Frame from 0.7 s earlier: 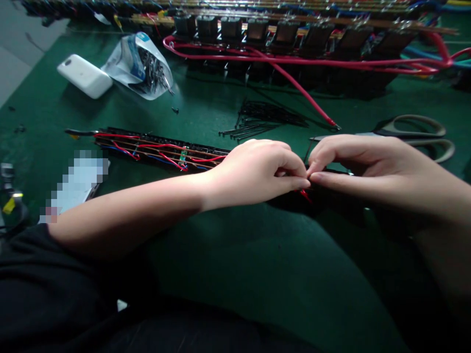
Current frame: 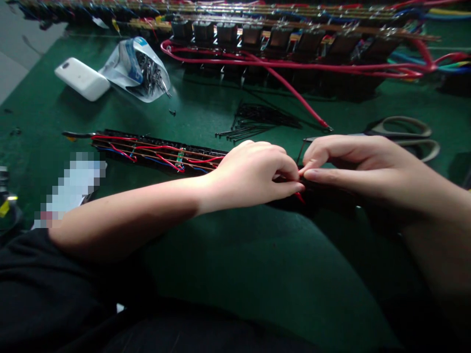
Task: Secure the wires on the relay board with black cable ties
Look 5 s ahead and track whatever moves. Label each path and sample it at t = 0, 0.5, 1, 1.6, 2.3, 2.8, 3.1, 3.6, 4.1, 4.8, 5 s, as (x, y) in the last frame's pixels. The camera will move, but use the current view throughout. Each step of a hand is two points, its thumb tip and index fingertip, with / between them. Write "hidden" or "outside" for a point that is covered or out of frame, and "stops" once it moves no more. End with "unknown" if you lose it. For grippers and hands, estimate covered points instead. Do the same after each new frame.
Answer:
left hand: (297, 184)/(293, 186) (296, 184)/(288, 189) (293, 183)/(288, 187) (292, 184)/(287, 189) (294, 179)/(291, 184) (298, 181)/(293, 181) (291, 183)/(293, 183) (283, 182)/(289, 187) (300, 192)/(281, 198) (306, 192)/(281, 202) (308, 198)/(280, 210)
right hand: (302, 179)/(312, 182) (303, 182)/(309, 180) (304, 181)/(304, 180) (305, 184)/(307, 180) (301, 183)/(304, 181) (305, 185)/(306, 183) (306, 178)/(308, 180) (312, 180)/(317, 184) (301, 197)/(296, 190) (295, 193)/(296, 191) (296, 193)/(296, 192)

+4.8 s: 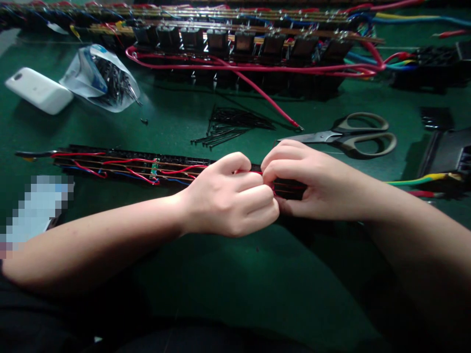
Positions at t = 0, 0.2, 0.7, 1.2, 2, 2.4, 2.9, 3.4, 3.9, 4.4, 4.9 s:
scissors with gray and black handles: (344, 135) (344, 135) (344, 135) (344, 135) (344, 135) (344, 135) (344, 135) (344, 135) (335, 136) (356, 105) (362, 193)
left hand: (276, 194)/(256, 205) (277, 201)/(255, 214) (277, 208)/(255, 215) (278, 224)/(272, 220) (272, 197)/(266, 203) (274, 206)/(263, 211) (268, 212)/(260, 214) (282, 222)/(270, 210) (257, 166)/(274, 159) (259, 162)/(275, 158) (271, 159)/(270, 158)
right hand: (270, 194)/(270, 193) (271, 194)/(270, 193) (268, 193)/(269, 192) (269, 192)/(270, 192) (268, 191)/(266, 190) (269, 190)/(267, 192) (287, 160)/(279, 168) (311, 142)/(298, 145) (352, 141)/(341, 138) (337, 135)/(370, 100) (340, 215)/(391, 212)

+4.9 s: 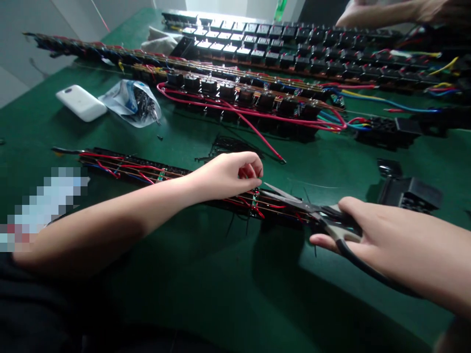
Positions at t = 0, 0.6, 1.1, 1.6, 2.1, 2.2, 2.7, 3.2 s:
scissors with gray and black handles: (324, 218) (298, 212) stops
left hand: (256, 181)/(256, 180) (256, 182)/(258, 184) (256, 181)/(258, 184) (256, 178)/(257, 181) (255, 165)/(253, 164) (254, 166)/(252, 164) (237, 150)/(237, 146) (254, 177)/(256, 181)
right hand: (307, 234)/(346, 237) (285, 227)/(318, 221) (284, 223)/(313, 217) (284, 223)/(314, 217) (285, 222)/(316, 217) (284, 223)/(316, 216) (290, 217)/(315, 217) (287, 216)/(313, 216)

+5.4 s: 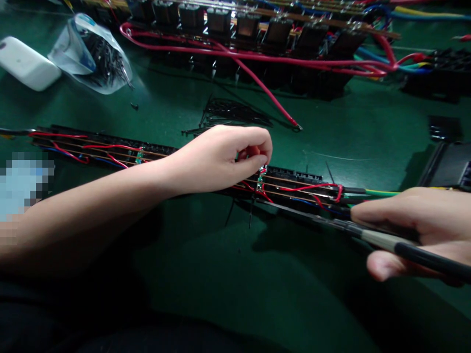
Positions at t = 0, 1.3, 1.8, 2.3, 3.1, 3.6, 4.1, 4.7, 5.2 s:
scissors with gray and black handles: (361, 233) (352, 229) (352, 229) (343, 236) (336, 238) (322, 231) (322, 233) (323, 251) hidden
left hand: (263, 157)/(261, 166) (246, 192)/(255, 206) (245, 190)/(247, 204) (239, 191)/(244, 204) (236, 190)/(242, 203) (232, 187)/(237, 199) (232, 189)/(234, 197) (250, 141)/(253, 144) (242, 132)/(244, 134)
right hand: (354, 259)/(377, 243) (324, 253)/(367, 249) (325, 253)/(369, 248) (319, 266)/(366, 259) (308, 258)/(349, 258) (289, 241)/(337, 252) (285, 237)/(336, 246) (299, 255)/(334, 263) unknown

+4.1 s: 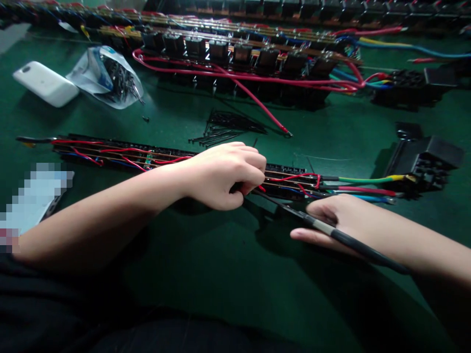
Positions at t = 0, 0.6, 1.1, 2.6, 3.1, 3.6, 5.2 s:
scissors with gray and black handles: (315, 223) (317, 239) hidden hidden (401, 202) (378, 194) (435, 211)
left hand: (237, 187)/(239, 193) (250, 146)/(253, 149) (243, 139)/(244, 141) (326, 160)/(320, 166) (329, 160)/(325, 167) (330, 161)/(325, 167) (246, 144)/(237, 145)
right hand: (284, 228)/(328, 233) (297, 244)/(328, 249) unknown

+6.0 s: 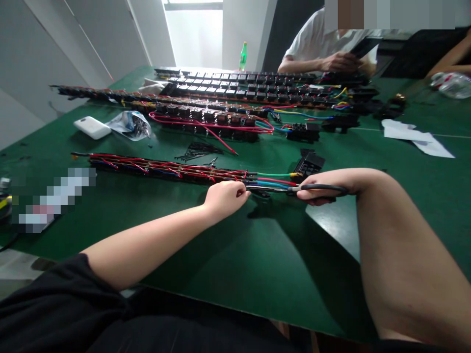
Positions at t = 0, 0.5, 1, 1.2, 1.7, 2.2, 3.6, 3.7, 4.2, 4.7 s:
long black relay board with red wires: (196, 173) (196, 173) (196, 173) (196, 173) (196, 173) (197, 172) (210, 211) (210, 212) (228, 239) (233, 235)
scissors with gray and black handles: (298, 189) (293, 190) (289, 198) (293, 198) (298, 190) (260, 213) (263, 182) stops
right hand: (292, 197)/(313, 202) (282, 199)/(301, 202) (280, 206)/(296, 208) (285, 208)/(284, 208) (291, 204)/(285, 202) (258, 230)/(273, 223) (243, 218)/(242, 200) (245, 227)/(245, 209) (280, 254)/(281, 235) (270, 252)/(273, 223)

